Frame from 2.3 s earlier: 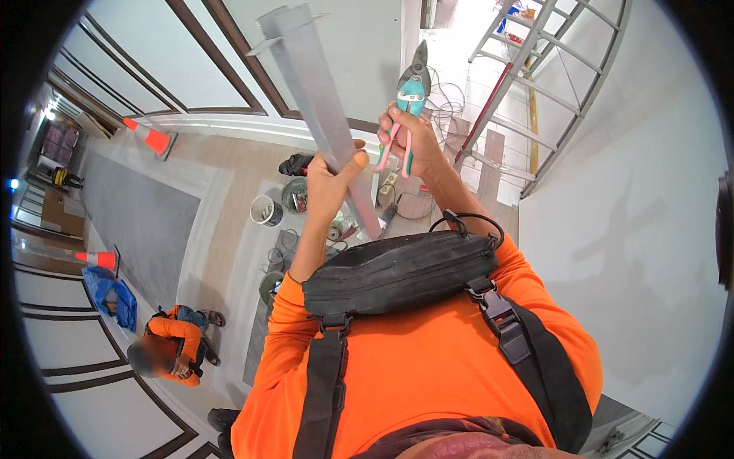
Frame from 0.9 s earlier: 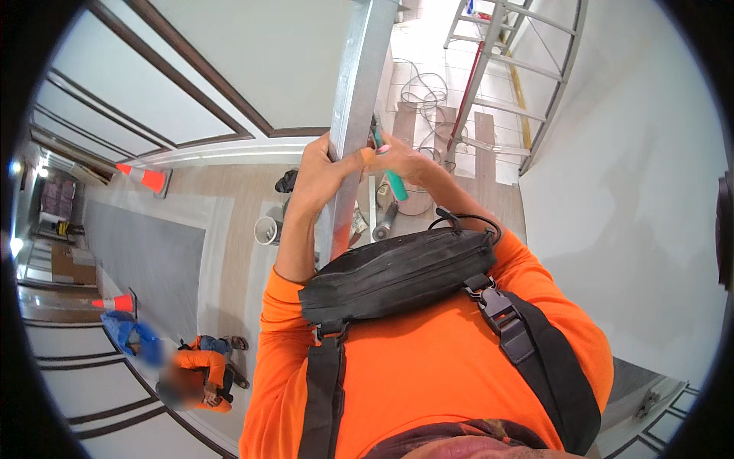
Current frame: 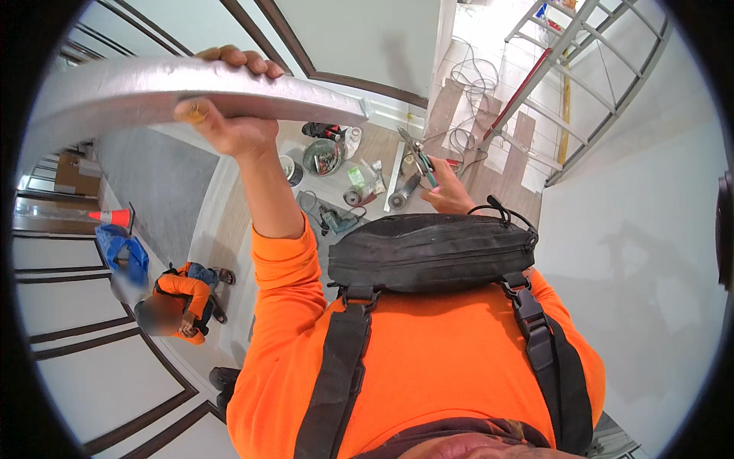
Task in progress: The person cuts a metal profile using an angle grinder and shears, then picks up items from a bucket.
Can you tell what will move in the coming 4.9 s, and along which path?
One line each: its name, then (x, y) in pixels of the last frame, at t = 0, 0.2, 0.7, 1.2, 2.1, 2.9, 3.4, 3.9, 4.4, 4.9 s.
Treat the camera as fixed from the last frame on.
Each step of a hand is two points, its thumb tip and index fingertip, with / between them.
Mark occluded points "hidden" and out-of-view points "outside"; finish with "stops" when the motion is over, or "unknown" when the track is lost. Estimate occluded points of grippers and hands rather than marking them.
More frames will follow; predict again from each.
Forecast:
silver metal profile with notched ends: (189, 87) (202, 137) (222, 168) (293, 255) (330, 256) (379, 253) (384, 264) (391, 259) stops
teal and pink metal shears: (421, 161) (413, 145) (459, 171) (478, 240) (464, 203) (449, 198) (425, 227) stops
left hand: (166, 130)/(214, 53) (173, 205)/(190, 102) (239, 149)/(226, 146) (294, 280)/(283, 282) (334, 286)/(333, 284) (368, 294)/(376, 290) (370, 296)/(376, 297) (370, 293)/(385, 300) (377, 237)/(375, 249) (420, 187)/(417, 187)
right hand: (424, 190)/(425, 158) (410, 173)/(419, 141) (458, 195)/(464, 171) (483, 261)/(487, 254) (480, 220)/(479, 200) (465, 204)/(452, 190) (439, 230)/(422, 220) (414, 191)/(410, 185) (411, 195)/(400, 186) (394, 193)/(396, 189)

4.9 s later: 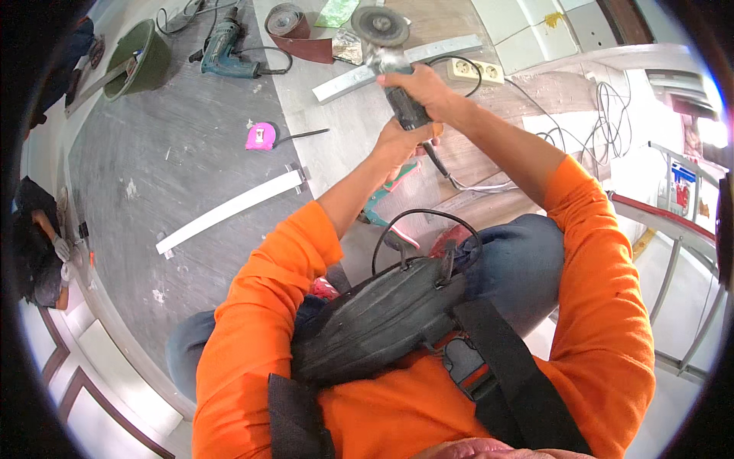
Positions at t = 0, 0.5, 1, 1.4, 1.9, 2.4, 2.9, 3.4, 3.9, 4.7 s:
teal and pink metal shears: (376, 207) (376, 207) (376, 207) (376, 207) (376, 207) (376, 207) (378, 212) (381, 220) (286, 261) (286, 261)
corded angle grinder: (396, 75) (337, 42) (285, 25) (316, 26) (391, 51) (416, 46) (486, 95) (562, 90) (530, 116) (446, 130)
left hand: (441, 126)/(431, 122) (360, 79)/(354, 75) (306, 61)/(313, 63) (318, 63)/(331, 69) (381, 99)/(382, 98) (403, 99)/(404, 100) (500, 135)/(501, 142) (400, 201)/(402, 176) (441, 222)/(432, 190) (478, 186)/(464, 186)
right hand: (378, 81)/(390, 83) (401, 31)/(391, 35) (437, 79)/(443, 66) (492, 67)/(494, 67) (482, 73)/(482, 72) (478, 81)/(477, 76) (525, 87)/(470, 87) (579, 79)/(555, 81) (540, 109)/(531, 114) (483, 109)/(443, 110)

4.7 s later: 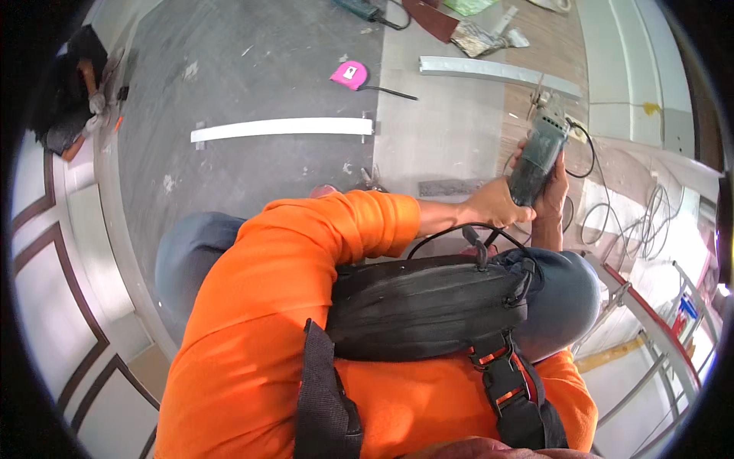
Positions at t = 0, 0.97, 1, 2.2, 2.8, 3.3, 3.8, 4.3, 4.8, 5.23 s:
silver metal profile with notched ends: (281, 126) (281, 126) (281, 126) (293, 126) (330, 39) (334, 52) (340, 55) (353, 57) (348, 65) (342, 71)
corded angle grinder: (542, 147) (554, 146) (553, 147) (562, 145) (526, 152) (503, 149) (501, 147) (505, 141) (500, 137) (500, 132)
left hand: (531, 214)/(517, 209) (536, 214)/(518, 187) (535, 211)/(516, 184) (259, 132)/(264, 112) (371, 69)/(393, 47) (387, 82)/(397, 67) (392, 90)/(399, 72) (393, 97)/(400, 75) (391, 102)/(393, 87) (393, 98)/(397, 82)
right hand: (562, 149)/(527, 134) (575, 150)/(535, 137) (573, 149)/(534, 137) (558, 160)/(553, 155) (517, 165)/(523, 155) (494, 159)/(502, 149) (492, 158)/(502, 146) (494, 153)/(503, 143) (492, 153)/(502, 142) (492, 146)/(500, 136)

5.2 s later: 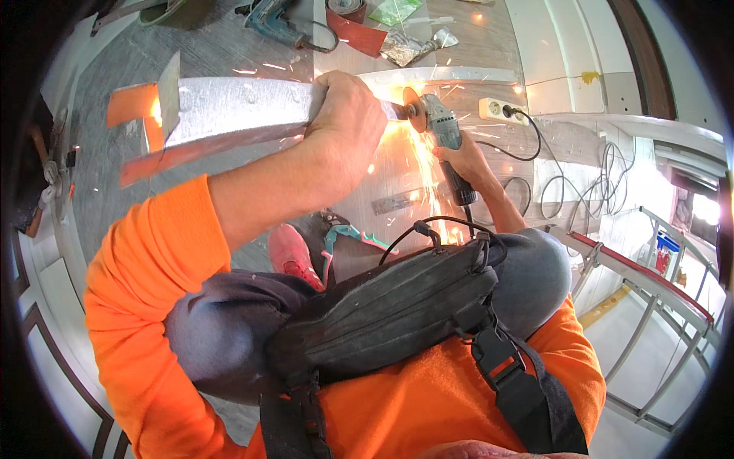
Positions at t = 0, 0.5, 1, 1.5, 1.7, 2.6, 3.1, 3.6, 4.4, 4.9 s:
silver metal profile with notched ends: (281, 108) (273, 107) (183, 79) (250, 138) (273, 145) (302, 85) (201, 47) (215, 60) (229, 49) (276, 32)
corded angle grinder: (444, 135) (448, 134) (502, 128) (483, 142) (486, 147) (477, 148) (448, 150) (436, 146) (439, 140) (436, 145)
left hand: (335, 126)/(336, 109) (330, 117)/(334, 100) (182, 56)/(188, 37) (242, 124)/(249, 130) (261, 138)/(278, 152) (270, 108)/(261, 84) (306, 101)/(309, 95) (304, 118)/(310, 115) (326, 115)/(327, 100) (337, 121)/(357, 109)
right hand: (438, 151)/(444, 139) (442, 148)/(449, 135) (494, 138)/(492, 131) (476, 157)/(477, 147) (479, 164)/(481, 154) (467, 160)/(470, 153) (437, 166)/(445, 150) (430, 163)/(440, 147) (428, 158)/(436, 143) (425, 156)/(439, 143)

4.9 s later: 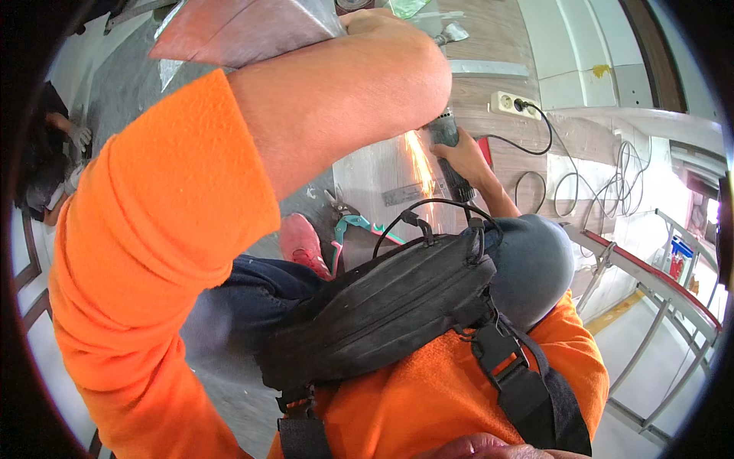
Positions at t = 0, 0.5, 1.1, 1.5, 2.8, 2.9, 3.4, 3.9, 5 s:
silver metal profile with notched ends: (275, 29) (276, 24) (289, 15) (285, 14) (288, 75) (250, 75) (252, 117) (276, 133) (278, 140)
corded angle grinder: (445, 138) (442, 130) (439, 128) (439, 125) (496, 118) (500, 117) (526, 96) (532, 102) (521, 101)
left hand: (336, 110)/(357, 99) (354, 106)/(364, 94) (364, 110)/(374, 92) (361, 106)/(363, 88) (263, 170)/(257, 150) (264, 153)/(262, 138) (291, 121)/(296, 115) (301, 127)/(308, 125) (252, 133)/(260, 140)
right hand: (433, 148)/(448, 135) (432, 146)/(446, 134) (431, 144)/(440, 131) (430, 143)/(443, 132) (492, 131)/(492, 129) (499, 127)/(498, 126) (532, 101)/(526, 110) (536, 103)/(527, 113) (517, 107)/(514, 113)

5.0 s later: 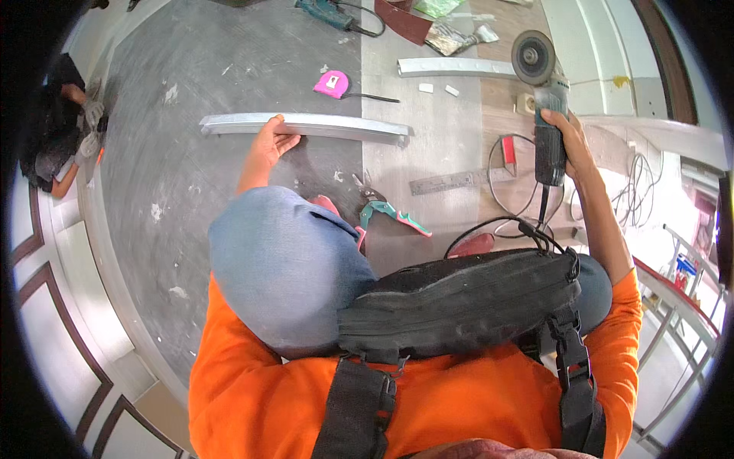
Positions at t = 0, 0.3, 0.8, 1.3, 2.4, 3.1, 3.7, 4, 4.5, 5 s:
silver metal profile with notched ends: (305, 124) (302, 127) (324, 120) (324, 124) (355, 136) stops
corded angle grinder: (548, 103) (540, 107) (537, 110) (527, 111) (510, 132) (498, 141) (497, 141) (498, 142) (497, 140) (493, 134)
left hand: (280, 115)/(286, 123) (276, 118)/(282, 123) (300, 125)/(308, 140) (309, 140)/(304, 118) (348, 151)/(340, 131) stops
right hand: (545, 108)/(540, 115) (539, 110)/(535, 117) (534, 112)/(532, 118) (525, 116)/(525, 117) (508, 142)/(509, 140) (492, 154)/(495, 147) (492, 156)/(497, 148) (493, 157)/(497, 149) (491, 155)/(493, 146) (488, 152)/(488, 143)

